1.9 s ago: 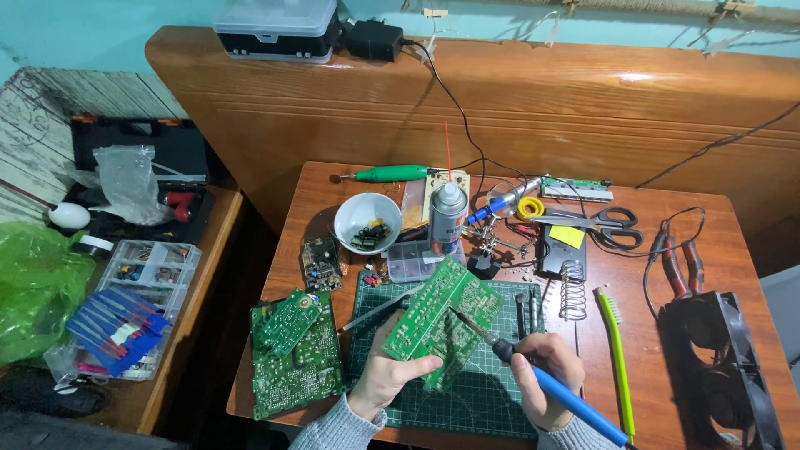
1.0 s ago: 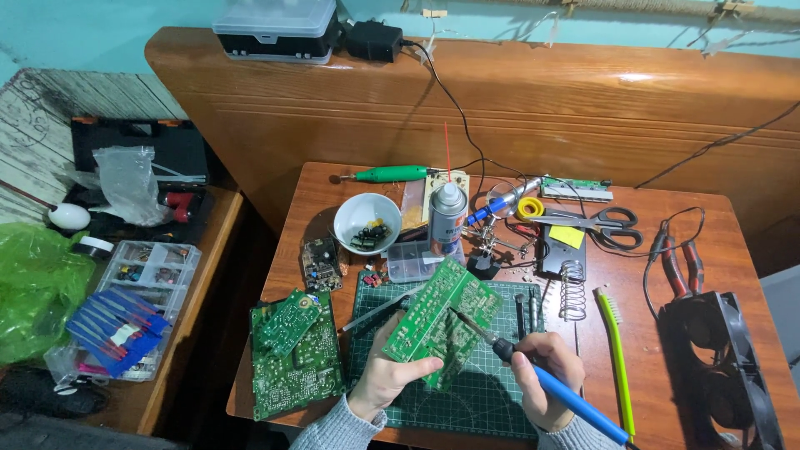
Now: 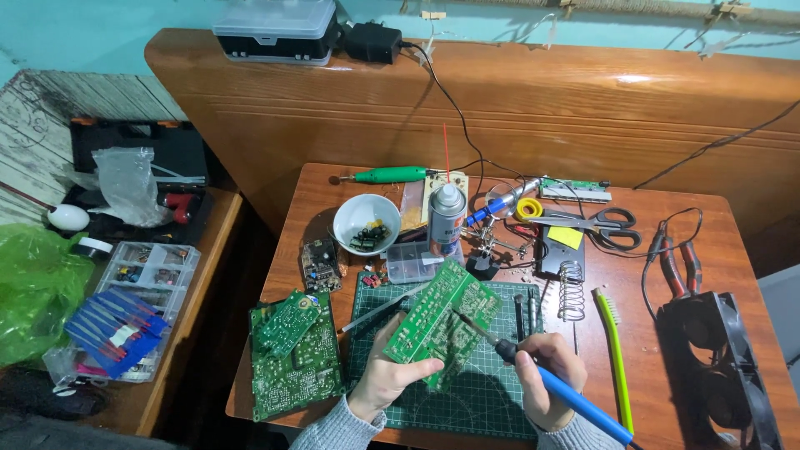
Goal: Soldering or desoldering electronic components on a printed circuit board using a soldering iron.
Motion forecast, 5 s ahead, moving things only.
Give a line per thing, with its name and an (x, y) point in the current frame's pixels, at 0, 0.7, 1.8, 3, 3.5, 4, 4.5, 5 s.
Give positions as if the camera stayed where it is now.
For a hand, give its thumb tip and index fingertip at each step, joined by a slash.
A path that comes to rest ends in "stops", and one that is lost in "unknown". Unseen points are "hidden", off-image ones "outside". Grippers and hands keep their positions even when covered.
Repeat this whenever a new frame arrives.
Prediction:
left hand: (442, 358)/(436, 320) (442, 360)/(435, 322) (437, 350)/(422, 304) (436, 349)/(422, 301) (436, 349)/(421, 300) (437, 349)/(424, 302) stops
right hand: (522, 353)/(521, 356) (523, 352)/(523, 352) (534, 361)/(528, 364) (539, 354)/(533, 361) (536, 351)/(530, 357) (537, 352)/(532, 358) (532, 353)/(526, 355) (526, 352)/(520, 355)

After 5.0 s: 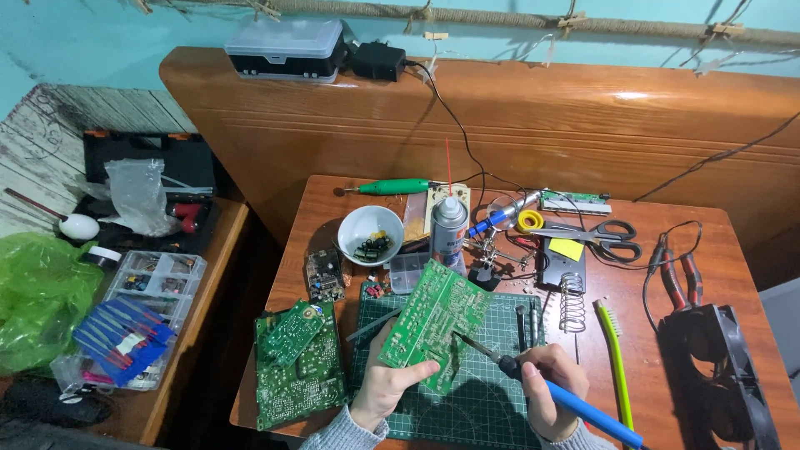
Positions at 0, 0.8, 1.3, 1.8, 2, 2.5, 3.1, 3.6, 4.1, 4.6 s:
right hand: (527, 363)/(521, 366) (525, 366)/(521, 371) (521, 367)/(517, 369) (521, 368)/(518, 370) (525, 366)/(521, 367) (525, 367)/(522, 368) (525, 367)/(520, 367) (545, 367)/(539, 368) (532, 360)/(527, 363) (524, 361)/(523, 366)

